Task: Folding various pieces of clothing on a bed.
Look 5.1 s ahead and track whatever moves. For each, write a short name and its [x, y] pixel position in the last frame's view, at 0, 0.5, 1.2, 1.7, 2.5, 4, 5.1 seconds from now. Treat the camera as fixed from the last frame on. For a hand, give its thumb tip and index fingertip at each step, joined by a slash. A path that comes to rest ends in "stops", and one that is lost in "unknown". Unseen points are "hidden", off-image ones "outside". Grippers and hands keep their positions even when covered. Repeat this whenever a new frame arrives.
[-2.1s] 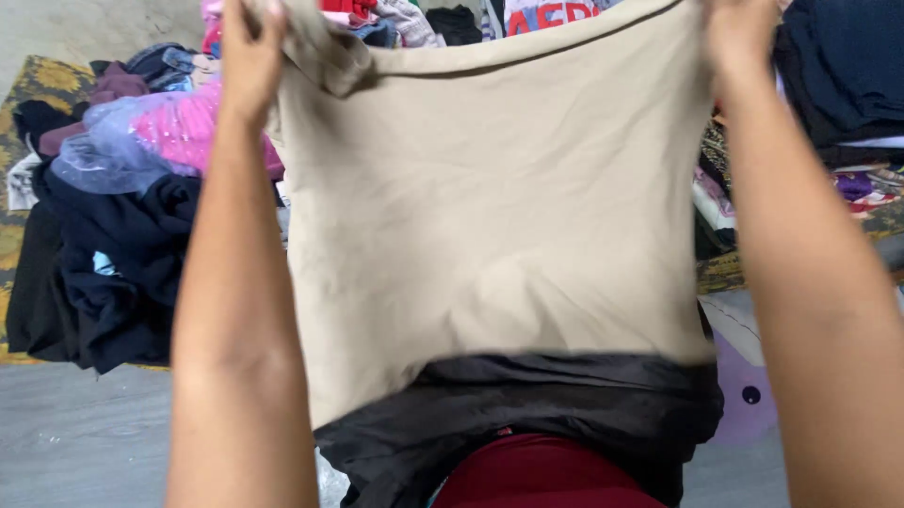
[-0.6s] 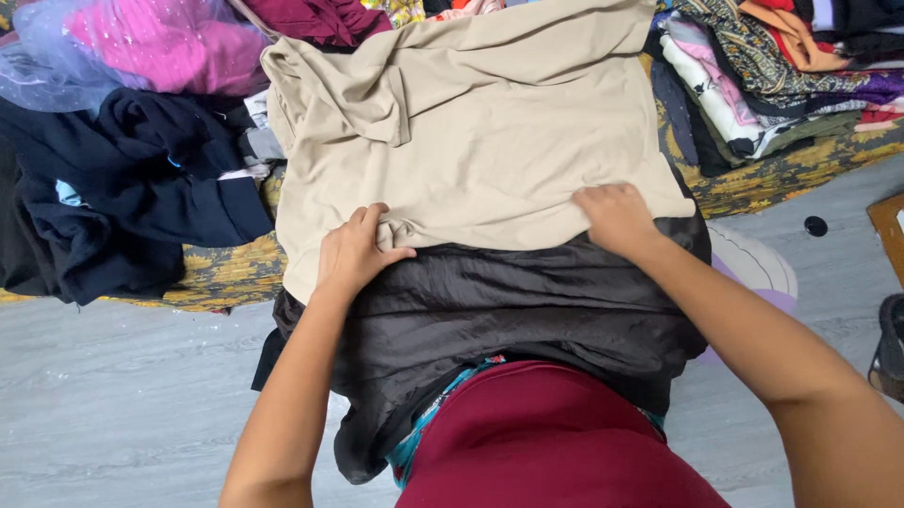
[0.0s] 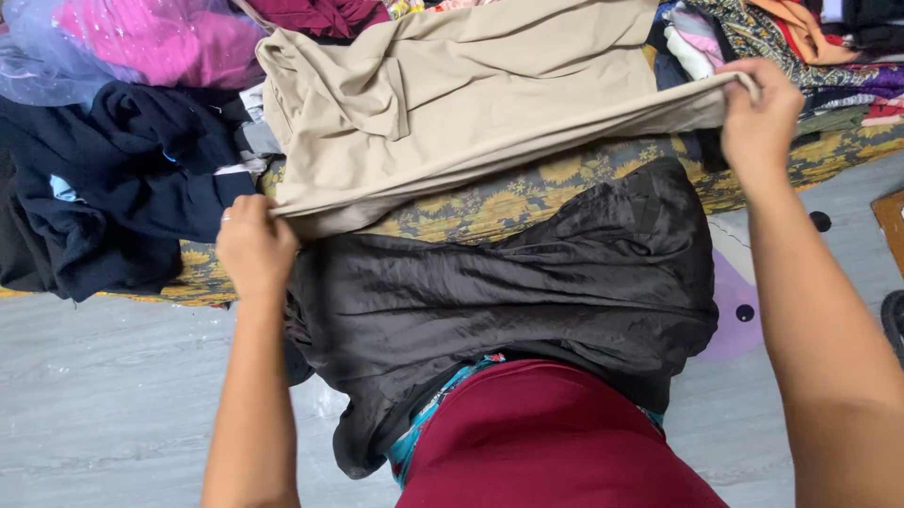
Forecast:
beige short-sleeved shirt: [466, 106] [471, 142] [463, 136] [461, 133] [473, 135] [458, 118] [474, 123]
left hand: [278, 219]/[273, 209] [336, 263]/[334, 260] [312, 219]/[276, 214] [275, 188]/[271, 188] [287, 217]/[289, 209] [292, 194]/[290, 173] [298, 207]/[273, 204]
right hand: [731, 90]/[717, 77] [689, 159]/[685, 148] [646, 150]/[676, 137] [666, 147]/[685, 117] [473, 210]/[469, 176] [396, 187]/[384, 188] [558, 148]/[556, 138]

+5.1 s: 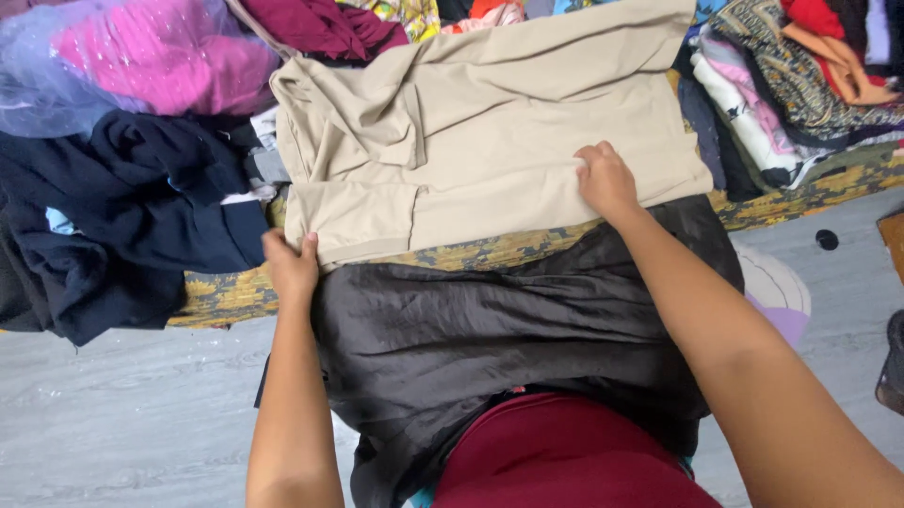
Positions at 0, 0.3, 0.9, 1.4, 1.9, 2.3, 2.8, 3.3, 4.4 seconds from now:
beige short-sleeved shirt: [494, 141] [495, 143] [497, 143] [496, 145] [504, 143] [508, 141] [501, 144] [486, 159] [510, 174]
left hand: [309, 232]/[283, 229] [364, 201]/[355, 181] [387, 197]/[379, 188] [388, 201]/[377, 189] [393, 153]/[372, 153] [312, 103]/[333, 97] [298, 125]/[292, 99] [330, 216]/[300, 194] [338, 170]/[314, 162]
right hand: [581, 166]/[579, 155] [637, 164]/[626, 151] [661, 153]/[669, 125] [652, 191]/[666, 181] [646, 109]/[655, 92] [653, 33]/[697, 4] [694, 50]/[684, 52] [666, 123]/[699, 101] [553, 157]/[559, 118]

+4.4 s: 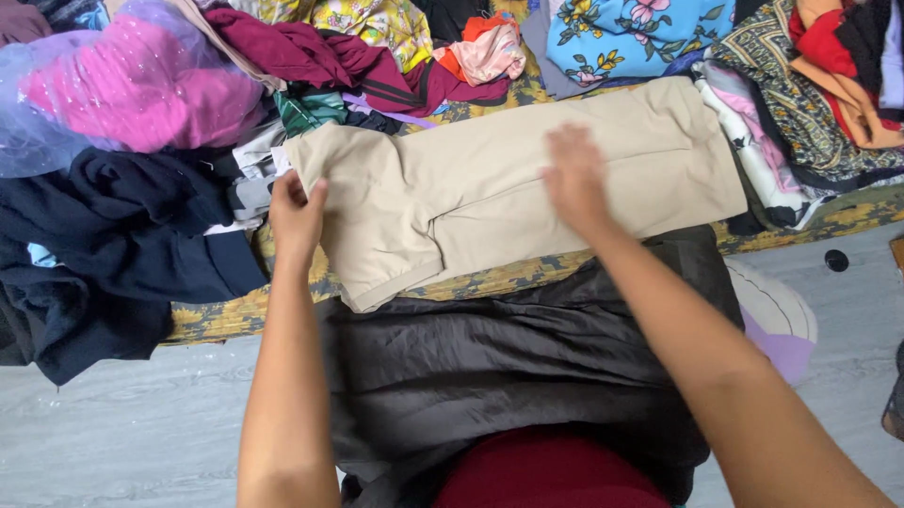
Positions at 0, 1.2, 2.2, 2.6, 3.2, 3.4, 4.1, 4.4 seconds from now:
beige short-sleeved shirt: [501, 190] [492, 189] [505, 195] [502, 187] [527, 182] [525, 183] [520, 174] [494, 177]
left hand: [323, 183]/[299, 173] [288, 174]/[252, 162] [341, 282]/[355, 259] [344, 246]/[350, 237] [339, 196]/[318, 172] [326, 190]/[319, 176] [363, 214]/[343, 201] [321, 216]/[304, 200]
right hand: [548, 173]/[554, 134] [499, 185]/[501, 152] [449, 274]/[422, 244] [444, 253]/[420, 241] [426, 173]/[439, 148] [432, 172]/[437, 146] [438, 208]/[439, 168] [487, 190]/[489, 158]

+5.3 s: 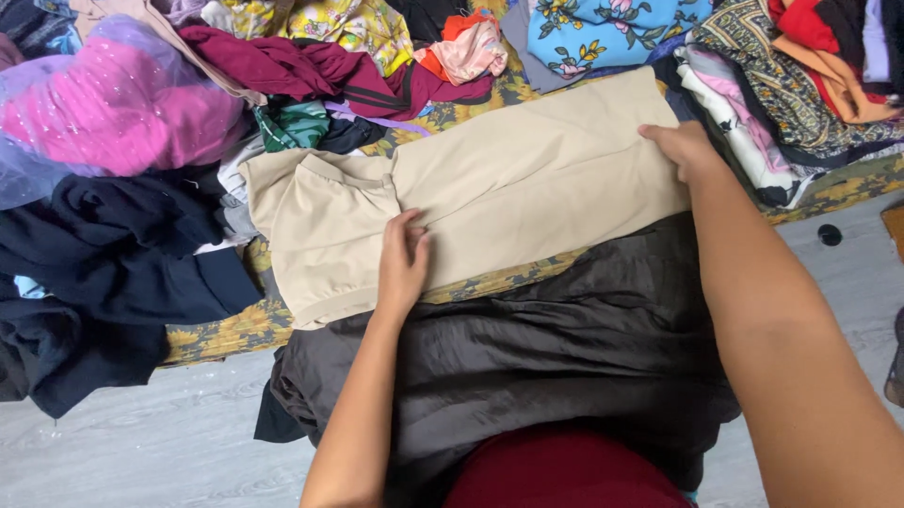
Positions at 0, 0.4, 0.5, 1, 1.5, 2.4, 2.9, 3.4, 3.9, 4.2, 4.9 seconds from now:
beige short-sleeved shirt: [480, 198] [494, 184] [499, 178] [423, 211] [418, 215] [409, 212] [413, 214] [441, 217] [450, 231] [439, 215] [420, 230]
left hand: [424, 236]/[413, 210] [462, 226]/[444, 189] [479, 220]/[460, 181] [431, 192]/[453, 187] [448, 215]/[434, 182] [529, 118]/[512, 83] [514, 103]/[508, 92] [509, 217]/[490, 187] [496, 191]/[494, 170] [382, 209]/[409, 191] [377, 238]/[357, 221]
right hand: [641, 128]/[660, 135] [686, 76]/[677, 73] [698, 65]/[689, 65] [474, 189]/[471, 155] [525, 239]/[529, 199] [558, 246]/[567, 243] [563, 252]/[571, 248] [551, 195]/[547, 185] [522, 199]/[511, 160] [408, 259]/[399, 217] [435, 244]/[429, 206]

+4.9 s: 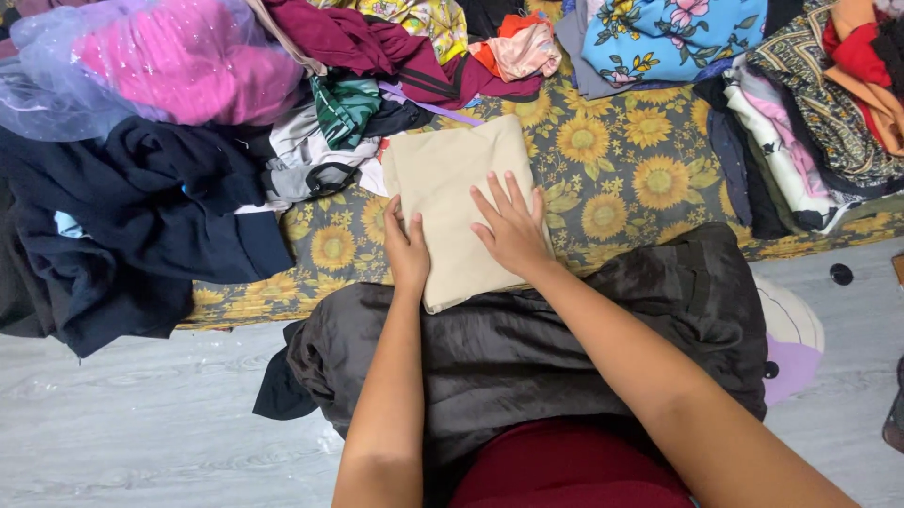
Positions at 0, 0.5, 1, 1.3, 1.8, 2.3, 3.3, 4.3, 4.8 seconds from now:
beige short-sleeved shirt: [459, 212] [465, 218] [513, 116] [525, 82] [506, 180] [514, 179] outside outside outside
left hand: [416, 215]/[398, 196] [411, 218]/[399, 206] [423, 202]/[423, 189] [410, 188]/[424, 176] [447, 217]/[422, 200] [477, 218]/[472, 212] [470, 195]/[473, 193] [498, 215]/[500, 213] [519, 215]/[522, 210]
right hand: [473, 227]/[472, 189] [504, 199]/[513, 188] [525, 109]/[501, 40] [536, 165]/[487, 117] [515, 254]/[517, 212] [537, 246]/[535, 259] outside outside outside

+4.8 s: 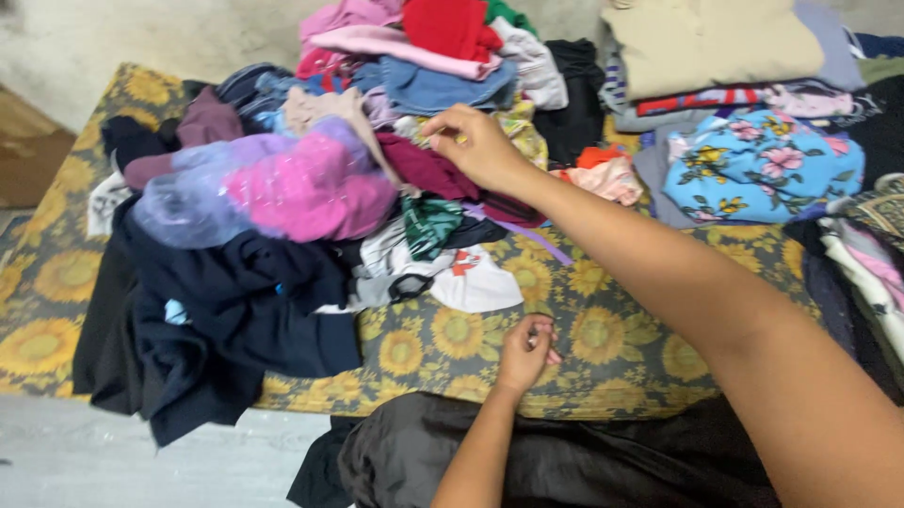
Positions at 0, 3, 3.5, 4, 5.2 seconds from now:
maroon sleeveless top with black trim: [431, 169] [628, 205] [605, 327] [584, 435] [551, 220]
right hand: [436, 140]/[430, 132] outside unknown

